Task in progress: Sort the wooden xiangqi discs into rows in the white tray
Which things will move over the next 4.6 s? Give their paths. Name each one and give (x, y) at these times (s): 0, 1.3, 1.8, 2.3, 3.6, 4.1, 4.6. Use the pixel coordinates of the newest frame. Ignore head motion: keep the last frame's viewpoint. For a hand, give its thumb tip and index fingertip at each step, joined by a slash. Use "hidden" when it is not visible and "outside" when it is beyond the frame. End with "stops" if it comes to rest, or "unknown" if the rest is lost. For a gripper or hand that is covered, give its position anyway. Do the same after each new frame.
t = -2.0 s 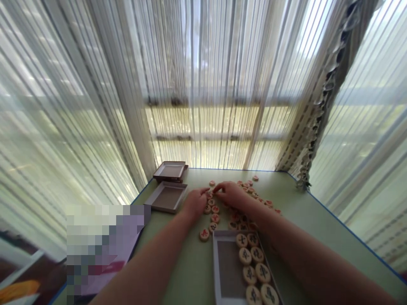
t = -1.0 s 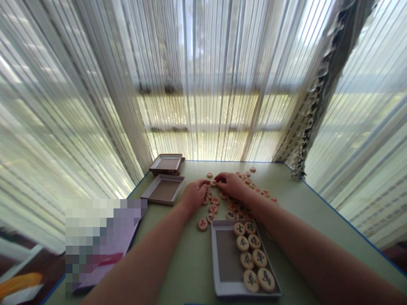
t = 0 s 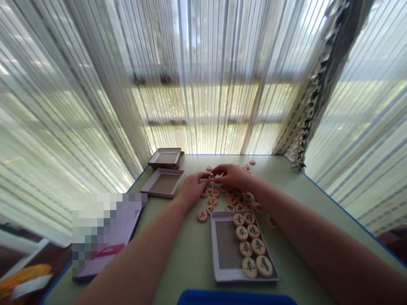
wooden xiangqi disc with black character: (212, 177) (231, 201) (247, 249) stops
left hand: (209, 180)/(211, 176) (231, 212)/(233, 202) (242, 272)/(252, 256) (242, 273)/(252, 268) (240, 267)/(248, 260) (239, 264)/(248, 257) (230, 244)/(232, 237)
right hand: (214, 181)/(211, 175) (238, 210)/(234, 199) (258, 268)/(254, 247) (251, 265)/(248, 246) (254, 264)/(247, 254) (254, 264)/(247, 253) (259, 263)/(252, 253)

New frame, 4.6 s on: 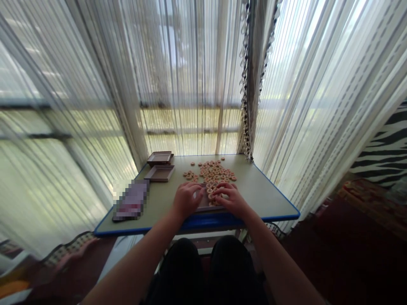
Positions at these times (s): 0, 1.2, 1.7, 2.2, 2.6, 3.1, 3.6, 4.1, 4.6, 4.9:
left hand: (202, 190)/(203, 189) (187, 164)/(188, 163) (188, 166)/(191, 165) (190, 168)/(193, 170) (195, 170)/(194, 170) (194, 170)/(194, 169) (194, 169)/(193, 168) stops
right hand: (216, 197)/(213, 195) (195, 171)/(192, 172) (194, 171)/(192, 170) (195, 170)/(196, 170) (196, 169)/(196, 170) (196, 169)/(196, 169) stops

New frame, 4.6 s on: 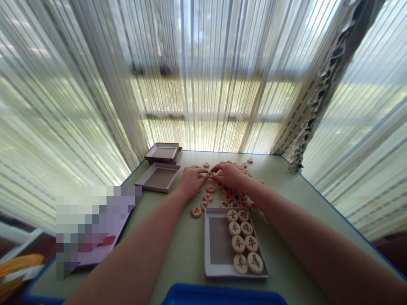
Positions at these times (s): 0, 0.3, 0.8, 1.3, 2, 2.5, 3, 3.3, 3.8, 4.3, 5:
wooden xiangqi disc with black character: (209, 174) (209, 173) (213, 177) (232, 213) (240, 253) (241, 262) stops
left hand: (208, 176)/(209, 172) (210, 174)/(209, 171) (214, 181)/(215, 175) (232, 224)/(233, 213) (245, 284)/(245, 263) (243, 285)/(245, 271) (243, 282)/(243, 270) (241, 277)/(241, 270) (235, 275)/(241, 275) (230, 270)/(241, 272) (193, 201)/(189, 188)
right hand: (211, 176)/(211, 172) (211, 175)/(211, 172) (217, 181)/(215, 177) (239, 224)/(234, 213) (251, 274)/(245, 255) (250, 280)/(244, 264) (251, 277)/(244, 270) (251, 280)/(245, 268) (255, 280)/(249, 273) (255, 279)/(250, 274) (267, 218)/(260, 200)

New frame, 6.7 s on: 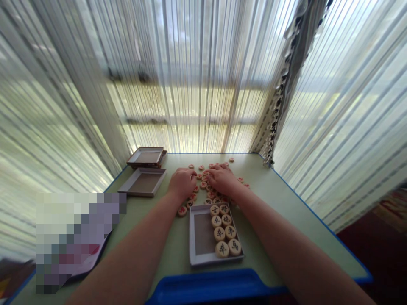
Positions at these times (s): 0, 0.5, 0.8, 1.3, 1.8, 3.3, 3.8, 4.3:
right hand: (207, 175)/(206, 173) (221, 172)/(217, 168) (221, 171)/(218, 168) (214, 170)/(214, 164) (212, 173)/(210, 168) (213, 178)/(210, 176) (210, 180)/(208, 173) (209, 181)/(208, 175)

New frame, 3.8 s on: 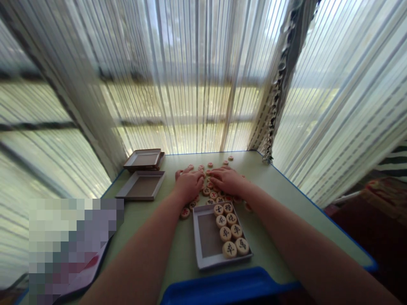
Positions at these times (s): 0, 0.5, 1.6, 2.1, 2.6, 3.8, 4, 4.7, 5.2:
wooden xiangqi disc with red character: hidden hidden hidden hidden hidden (202, 176) (202, 181) (197, 211) (196, 219)
left hand: (202, 179)/(205, 177) (201, 179)/(204, 178) (198, 179)/(200, 176) (197, 178)/(200, 175) (200, 179)/(200, 177) (203, 180)/(205, 172) (203, 186)/(203, 178) (195, 214)/(197, 204) (189, 217)/(198, 215)
right hand: (211, 179)/(208, 173) (210, 180)/(208, 174) (209, 179)/(206, 177) (212, 170)/(210, 168) (210, 172)/(210, 167) (205, 178)/(203, 174) (203, 186)/(200, 181) (201, 217)/(202, 209) (197, 225)/(202, 217)

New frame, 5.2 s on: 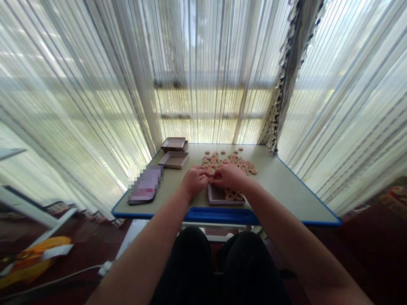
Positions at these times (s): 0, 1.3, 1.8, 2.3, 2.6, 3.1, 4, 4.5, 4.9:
left hand: (206, 176)/(212, 177) (204, 175)/(209, 176) (205, 176)/(209, 176) (204, 176)/(209, 176) (204, 175)/(209, 176) (204, 176)/(209, 176) (209, 160)/(211, 157) (216, 157)/(216, 156) (215, 156)/(216, 157)
right hand: (211, 182)/(215, 180) (211, 180)/(212, 179) (212, 179)/(213, 179) (212, 179)/(213, 179) (211, 179)/(213, 178) (211, 180)/(213, 178) (221, 163)/(218, 161) (217, 157)/(218, 156) (217, 157)/(218, 158)

